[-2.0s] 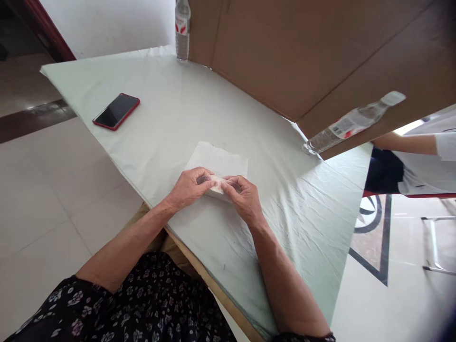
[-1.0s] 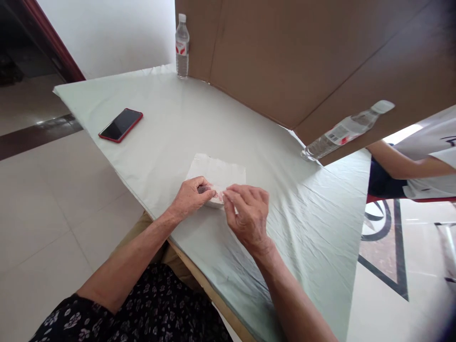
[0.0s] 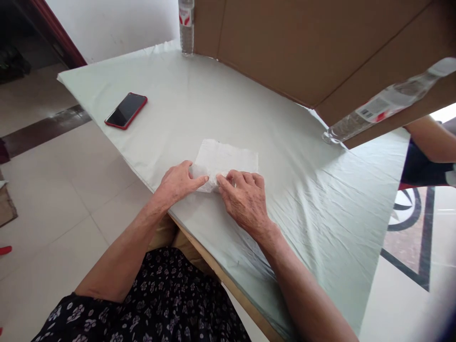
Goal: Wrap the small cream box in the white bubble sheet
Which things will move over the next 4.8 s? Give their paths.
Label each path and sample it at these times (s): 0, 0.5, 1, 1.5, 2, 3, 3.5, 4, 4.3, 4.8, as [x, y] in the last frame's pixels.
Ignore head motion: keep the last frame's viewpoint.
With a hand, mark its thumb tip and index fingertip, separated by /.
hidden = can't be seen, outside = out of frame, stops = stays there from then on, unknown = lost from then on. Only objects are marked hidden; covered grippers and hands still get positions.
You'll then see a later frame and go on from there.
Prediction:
small cream box: [213, 183] [213, 181] [219, 182] [225, 183] [231, 184] [227, 185] [225, 186] [231, 189] hidden hidden
white bubble wrap sheet: [225, 164] [226, 162] [230, 162] [237, 166] [238, 172] [232, 167] stops
left hand: [206, 177]/[195, 174] [208, 177]/[198, 181] [209, 175]/[203, 177] [216, 179]/[224, 180] [221, 182]/[228, 176] [223, 186]/[228, 168] [223, 188]/[231, 167] [227, 185]/[232, 168] [228, 185]/[234, 180] [230, 186]/[242, 178]
right hand: [225, 184]/[218, 178] [225, 183]/[218, 180] [226, 185]/[218, 180] [233, 186]/[225, 185] [247, 186]/[259, 175] [237, 189]/[240, 166] [230, 193]/[234, 163] [247, 177]/[247, 158] [247, 169]/[250, 158] [231, 163]/[237, 163]

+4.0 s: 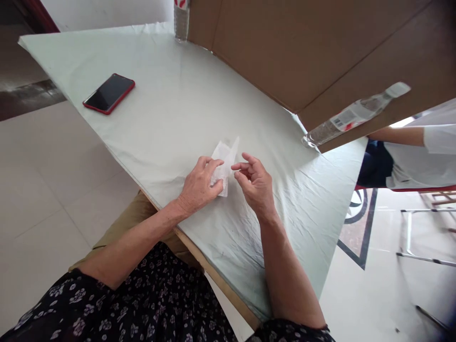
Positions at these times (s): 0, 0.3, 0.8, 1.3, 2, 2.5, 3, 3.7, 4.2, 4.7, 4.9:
small cream box: [219, 183] hidden hidden hidden [216, 185] [216, 182] [215, 192] [215, 199] [214, 194] stops
white bubble wrap sheet: [225, 163] [224, 163] [224, 161] [224, 161] [221, 172] [222, 173] [215, 191] [216, 193] [215, 188] stops
left hand: [216, 180]/[222, 163] [217, 179]/[223, 175] [219, 181]/[231, 173] [219, 180]/[229, 175] [217, 180]/[221, 173] [216, 179]/[215, 169] [213, 186]/[212, 180] [215, 182]/[209, 184] [215, 193]/[216, 167] [215, 191]/[214, 163] [215, 192]/[215, 162]
right hand: [235, 172]/[237, 154] [236, 165]/[238, 155] [221, 158]/[226, 158] [225, 158]/[224, 161] [221, 159]/[221, 161] [224, 166]/[224, 167] [226, 192]/[221, 186] [226, 186]/[220, 185] [224, 183]/[218, 184] [217, 188]/[216, 183] [223, 176]/[217, 177]

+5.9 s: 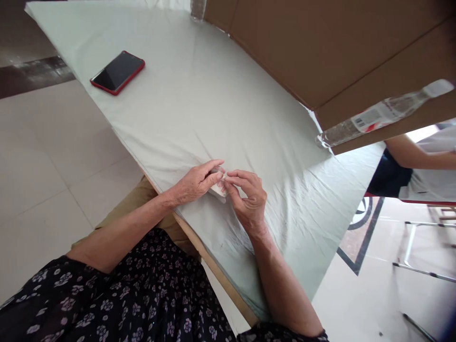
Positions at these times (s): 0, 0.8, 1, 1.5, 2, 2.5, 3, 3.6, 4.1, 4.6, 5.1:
small cream box: [219, 187] [220, 184] [220, 181] [222, 179] [222, 178] [221, 178] [219, 179] [231, 157] [222, 155] stops
white bubble wrap sheet: [219, 186] [219, 184] [220, 181] [221, 179] [220, 178] [218, 178] [217, 179] [228, 157] [220, 155] stops
left hand: [222, 173]/[228, 163] [215, 170]/[221, 158] [214, 166]/[218, 155] [211, 163]/[211, 152] [205, 170]/[206, 155] [203, 171]/[203, 155] [196, 164]/[200, 156] [208, 140]/[226, 129] [210, 159]/[226, 135] [209, 159]/[228, 133] [209, 160]/[228, 131]
right hand: [227, 181]/[223, 182] [214, 196]/[232, 166] [217, 191]/[230, 167] [213, 191]/[231, 162] [216, 189]/[232, 163] [216, 189]/[229, 165] [214, 193]/[227, 166] [225, 171]/[243, 145] [218, 168]/[232, 142] [226, 153]/[222, 154] [236, 135]/[232, 141]

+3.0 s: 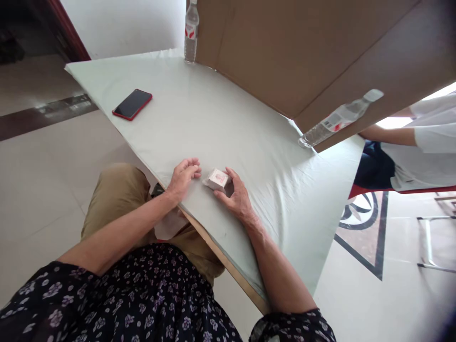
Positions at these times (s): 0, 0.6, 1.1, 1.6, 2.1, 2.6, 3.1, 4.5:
small cream box: [218, 180] [229, 168] [221, 170] [218, 168] [219, 167] [220, 171] [212, 172] [215, 165]
white bubble wrap sheet: [216, 180] [223, 160] [217, 159] [215, 159] [216, 158] [221, 150] [216, 151] [217, 149]
left hand: [197, 168]/[200, 162] [206, 149]/[219, 139] [208, 163]/[219, 143] [208, 163]/[221, 142] [208, 164]/[221, 140] [215, 160]/[220, 136] [211, 148]/[217, 144] [212, 157]/[222, 138]
right hand: [214, 191]/[223, 168] [222, 172]/[234, 150] [216, 170]/[225, 148] [221, 157]/[218, 158] [227, 142]/[225, 147] [234, 117]/[232, 125] [237, 119]/[236, 128] [223, 157]/[228, 146]

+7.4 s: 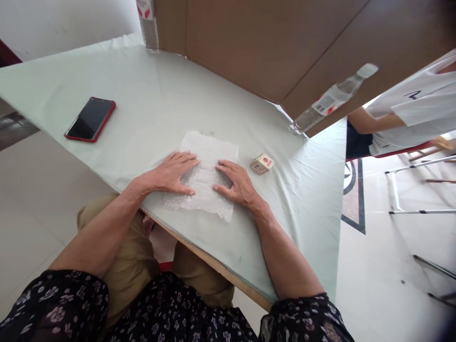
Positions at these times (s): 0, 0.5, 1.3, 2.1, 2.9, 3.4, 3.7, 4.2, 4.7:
small cream box: [262, 164] [257, 168] [210, 173] [210, 173] [212, 175] [210, 180] [210, 181] [211, 180] [205, 180]
white bubble wrap sheet: [204, 175] [204, 175] [204, 175] [208, 165] [211, 163] [213, 166] [213, 166] [212, 166] [210, 164]
left hand: [194, 193]/[199, 162] [189, 194]/[197, 165] [193, 190]/[201, 161] [186, 203]/[187, 190] [207, 169]/[203, 172] [205, 172]/[201, 175] [208, 173]/[205, 170] [208, 171]/[204, 173] [203, 174]/[201, 171]
right hand: [212, 186]/[213, 167] [245, 164]/[243, 160] [209, 183]/[208, 161] [215, 200]/[215, 204] [220, 169]/[219, 173] [218, 172]/[216, 176] [216, 173]/[217, 176] [221, 173]/[220, 172] [209, 181]/[206, 182]

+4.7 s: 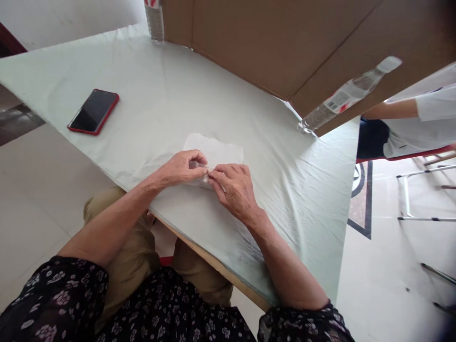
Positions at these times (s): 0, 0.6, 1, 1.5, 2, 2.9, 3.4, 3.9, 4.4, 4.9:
small cream box: [207, 178] [197, 175] [197, 175] hidden hidden [218, 183] hidden hidden hidden hidden
white bubble wrap sheet: [213, 161] [209, 160] [211, 160] [217, 160] [223, 162] [223, 168] [224, 168] [216, 163] stops
left hand: [206, 170]/[204, 167] [186, 167]/[177, 157] [191, 172]/[188, 161] [197, 168]/[189, 168] [195, 176]/[208, 171] [210, 183]/[214, 182] [211, 184]/[216, 183] [209, 184]/[214, 168] [208, 183]/[214, 177] [209, 182]/[225, 172]
right hand: [212, 179]/[208, 179] [202, 181]/[202, 175] [200, 181]/[202, 174] [201, 181]/[201, 175] [208, 183]/[208, 180] [226, 181]/[242, 159] [218, 173]/[235, 155] [214, 191]/[217, 158] [225, 167]/[236, 153] [214, 155]/[217, 153]

